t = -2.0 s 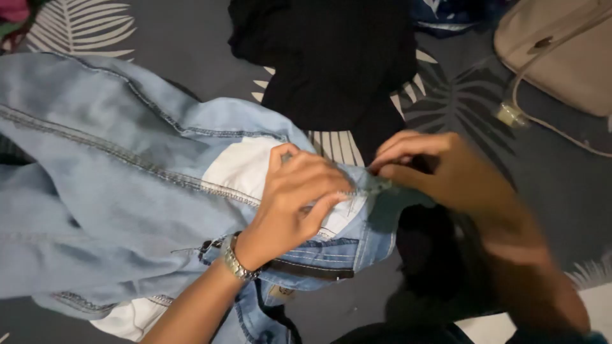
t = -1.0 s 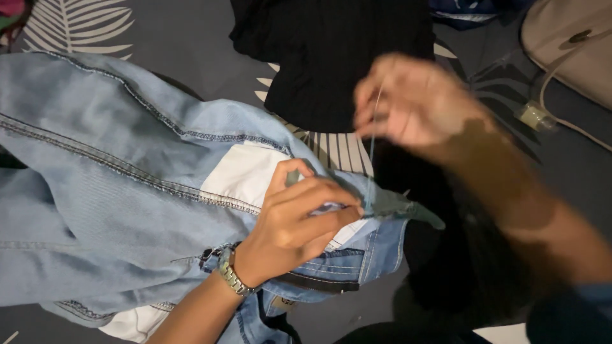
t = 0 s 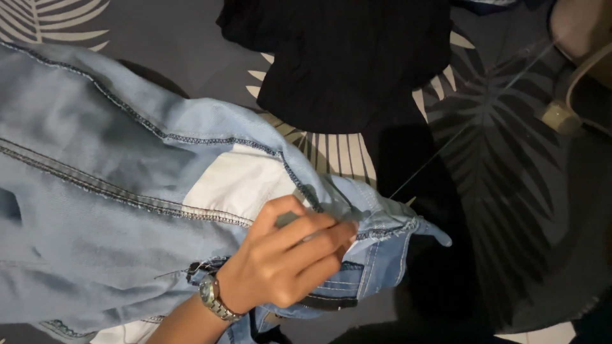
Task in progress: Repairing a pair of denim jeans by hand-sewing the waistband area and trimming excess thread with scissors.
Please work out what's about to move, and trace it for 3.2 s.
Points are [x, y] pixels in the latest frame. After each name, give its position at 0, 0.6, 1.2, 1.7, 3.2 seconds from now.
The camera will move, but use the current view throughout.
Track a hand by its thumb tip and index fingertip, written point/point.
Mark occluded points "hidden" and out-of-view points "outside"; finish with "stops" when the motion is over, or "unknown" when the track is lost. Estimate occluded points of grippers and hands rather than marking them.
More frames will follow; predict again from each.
light blue denim jeans: [172, 210] [179, 221] [189, 216] [187, 216] [172, 208]
sewing needle with thread: hidden [375, 222] [374, 244] [372, 224] [356, 178]
left hand: [342, 242]/[325, 252] [333, 260]/[340, 254] [341, 261]/[343, 258] [347, 241]/[358, 230] [348, 199]/[346, 193]

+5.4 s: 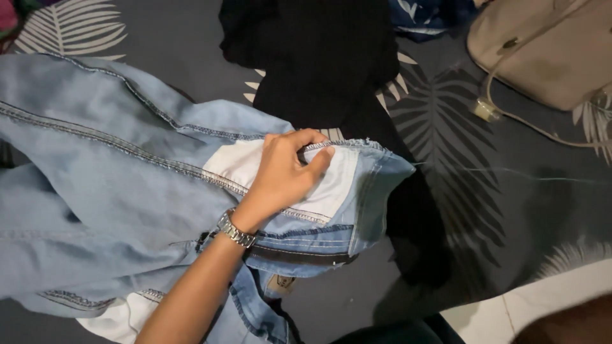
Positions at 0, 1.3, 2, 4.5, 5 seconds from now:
sewing needle with thread: [526, 176] [346, 162] [341, 169] hidden [325, 195]
left hand: [331, 152]/[322, 145] [336, 164]/[330, 157] [336, 164]/[330, 158] [302, 204]/[282, 228] [308, 213]/[283, 229]
right hand: [542, 195]/[544, 189] [352, 164]/[352, 159] [343, 181]/[349, 168] [491, 189]/[477, 174] [356, 210]/[329, 193]

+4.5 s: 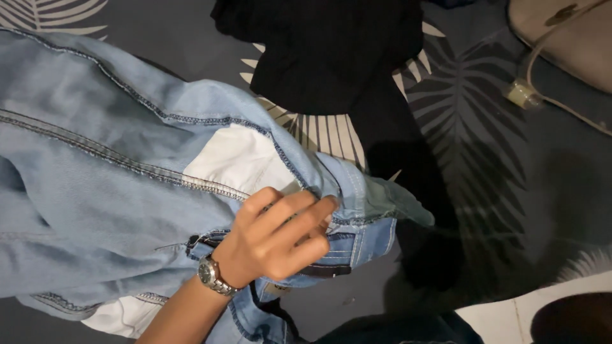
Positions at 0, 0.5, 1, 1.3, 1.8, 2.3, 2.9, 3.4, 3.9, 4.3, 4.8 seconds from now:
light blue denim jeans: [167, 189] [176, 183] [181, 183] [181, 183] [182, 184] [178, 185] [167, 189] stops
sewing needle with thread: hidden [346, 201] [347, 209] [346, 210] [346, 211] [345, 200] [346, 178] [339, 173] [340, 173] [340, 167] [354, 176]
left hand: [319, 212]/[295, 242] [325, 222]/[297, 242] [322, 222]/[301, 241] [322, 219]/[302, 239] [330, 218]/[304, 238] [334, 209]/[332, 197] [330, 190]/[323, 174] [330, 187]/[323, 168] [328, 187]/[321, 167] [335, 176]/[330, 160] [326, 165]/[330, 154]
right hand: [553, 208]/[541, 192] [381, 220]/[351, 200] [377, 218]/[358, 203] [375, 218]/[356, 203] [377, 221]/[353, 202] [361, 206]/[351, 201] [357, 177]/[348, 174] [345, 181]/[343, 176] [352, 175]/[346, 169] [343, 191]/[343, 184] [391, 191]/[395, 187]

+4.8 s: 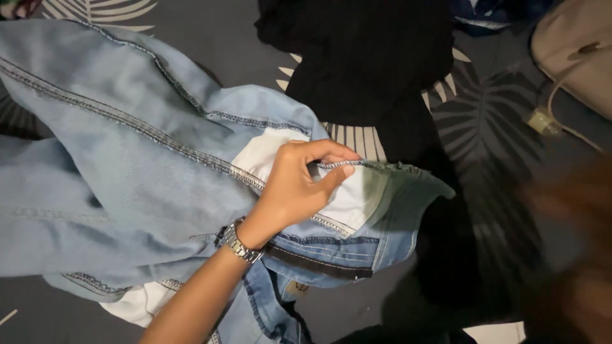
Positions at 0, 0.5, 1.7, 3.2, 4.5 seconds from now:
light blue denim jeans: [199, 180] [198, 176] [201, 174] [205, 172] [182, 188]
sewing needle with thread: [380, 179] [393, 189] [440, 251] [402, 233] hidden
left hand: [352, 169]/[355, 158] [352, 164]/[352, 153] [350, 211]/[341, 225] [382, 220]/[385, 218] [356, 183]/[349, 183]
right hand: [417, 194]/[423, 190] [393, 214]/[396, 203] [446, 258]/[445, 252] [402, 242]/[414, 243] unknown

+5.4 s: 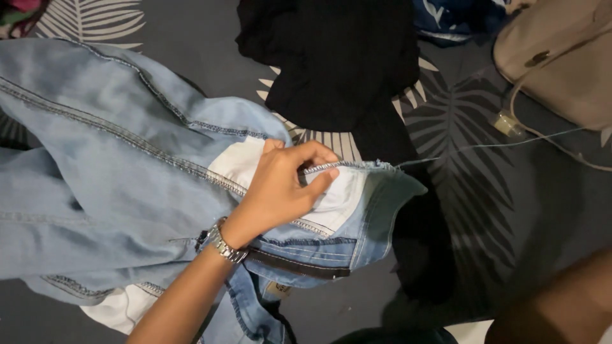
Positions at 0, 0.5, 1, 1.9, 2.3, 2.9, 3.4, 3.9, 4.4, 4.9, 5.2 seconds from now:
light blue denim jeans: [184, 183] [190, 178] [196, 176] stops
sewing needle with thread: hidden [371, 166] [370, 175] [359, 174] [356, 174] [351, 184] [367, 193] [348, 209] [370, 183] [473, 205] [467, 208]
left hand: [336, 172]/[331, 168] [339, 168]/[339, 169] [340, 170]/[337, 171] [341, 173]/[337, 170] [343, 173]/[337, 172] [335, 186]/[338, 178] [332, 204]/[326, 208] [328, 210]/[316, 219] stops

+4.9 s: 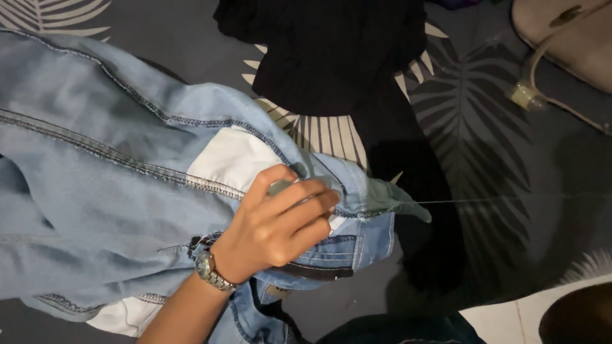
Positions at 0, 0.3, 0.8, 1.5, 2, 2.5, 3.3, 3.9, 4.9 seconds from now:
light blue denim jeans: [170, 186] [169, 189] [173, 187] [174, 185] [174, 186] [172, 188] [167, 188] [163, 190] [154, 192]
sewing needle with thread: [488, 200] [480, 202] [364, 196] [355, 193] [354, 194] [352, 197] [343, 198] [345, 193] [334, 183]
left hand: [324, 217]/[309, 224] [323, 218]/[310, 225] [332, 212]/[328, 213] [335, 213]/[330, 213] [334, 213]/[334, 210] [326, 208]/[333, 202] [327, 210]/[332, 203] [333, 196]/[331, 189] [326, 177]/[326, 171]
right hand: [518, 156]/[503, 117] [496, 175]/[480, 151] [397, 201]/[371, 191] [384, 211]/[358, 191] [384, 211]/[359, 191] [380, 207]/[358, 192] [356, 204]/[349, 198] [355, 194]/[352, 191] [342, 200]/[346, 201]

